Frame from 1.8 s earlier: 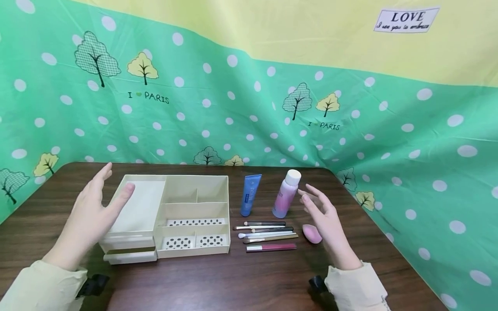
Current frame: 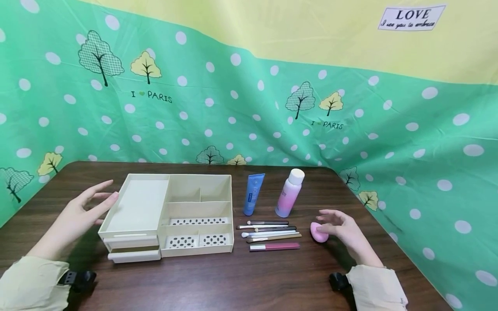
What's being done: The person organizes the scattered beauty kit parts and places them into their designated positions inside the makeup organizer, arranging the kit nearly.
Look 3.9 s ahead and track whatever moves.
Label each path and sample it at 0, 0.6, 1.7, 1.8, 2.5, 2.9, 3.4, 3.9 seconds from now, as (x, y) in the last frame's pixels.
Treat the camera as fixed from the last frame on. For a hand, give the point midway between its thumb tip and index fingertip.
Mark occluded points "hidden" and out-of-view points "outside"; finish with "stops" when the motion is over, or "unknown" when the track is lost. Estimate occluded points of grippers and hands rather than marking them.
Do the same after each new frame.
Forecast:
pink makeup sponge: (318, 232) (318, 232) (314, 232) (312, 232) (296, 226) (285, 221) (271, 215) (255, 214)
right hand: (327, 220) (322, 227) (317, 228) (315, 228) (300, 223) (290, 218) (276, 212) (260, 210)

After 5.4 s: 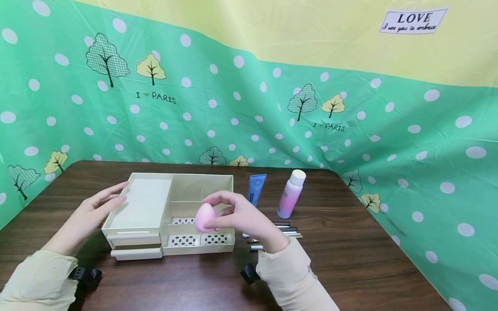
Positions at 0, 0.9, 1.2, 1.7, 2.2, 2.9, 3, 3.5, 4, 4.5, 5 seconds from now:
pink makeup sponge: (205, 218) (186, 225) (185, 227) (186, 231) (188, 231) (186, 234) (185, 235) (184, 236) (186, 237) stops
right hand: (210, 215) (191, 223) (190, 226) (192, 232) (195, 232) (195, 232) (194, 233) (194, 234) (197, 234) (206, 220) (219, 214)

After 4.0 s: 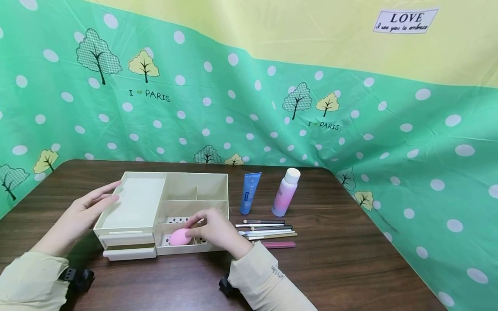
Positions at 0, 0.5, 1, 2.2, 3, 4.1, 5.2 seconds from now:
right hand: (191, 233) (201, 219) (213, 213) (237, 235) (259, 243) (272, 248) (274, 248)

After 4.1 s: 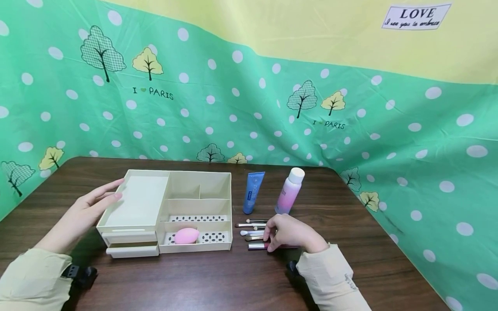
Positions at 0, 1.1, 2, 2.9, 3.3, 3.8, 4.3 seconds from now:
red lip gloss with silver cap: (272, 246) (271, 243) (265, 232) (260, 226) (255, 224) (244, 220) (230, 216)
right hand: (275, 248) (277, 248) (270, 238) (264, 231) (259, 229) (251, 225) (236, 220)

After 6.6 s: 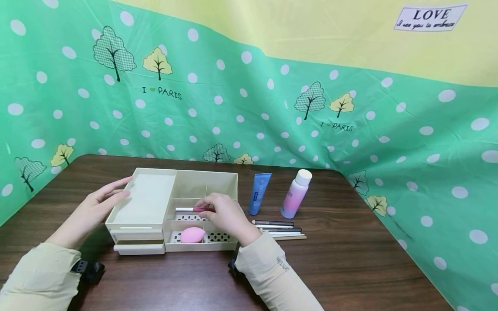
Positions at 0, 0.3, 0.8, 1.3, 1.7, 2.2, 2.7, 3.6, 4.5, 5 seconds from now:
right hand: (202, 213) (203, 214) (203, 216) (204, 216) (204, 216) (205, 215) (205, 212) (207, 202) (206, 205) (205, 205)

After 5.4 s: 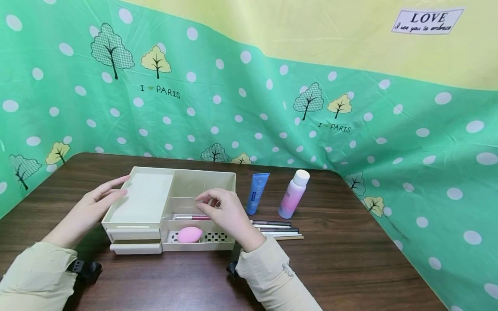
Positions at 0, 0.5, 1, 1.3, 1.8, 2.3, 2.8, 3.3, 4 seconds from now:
right hand: (203, 205) (206, 200) (215, 193) (222, 188) (238, 176) (260, 163) (268, 163) (266, 168) (258, 185)

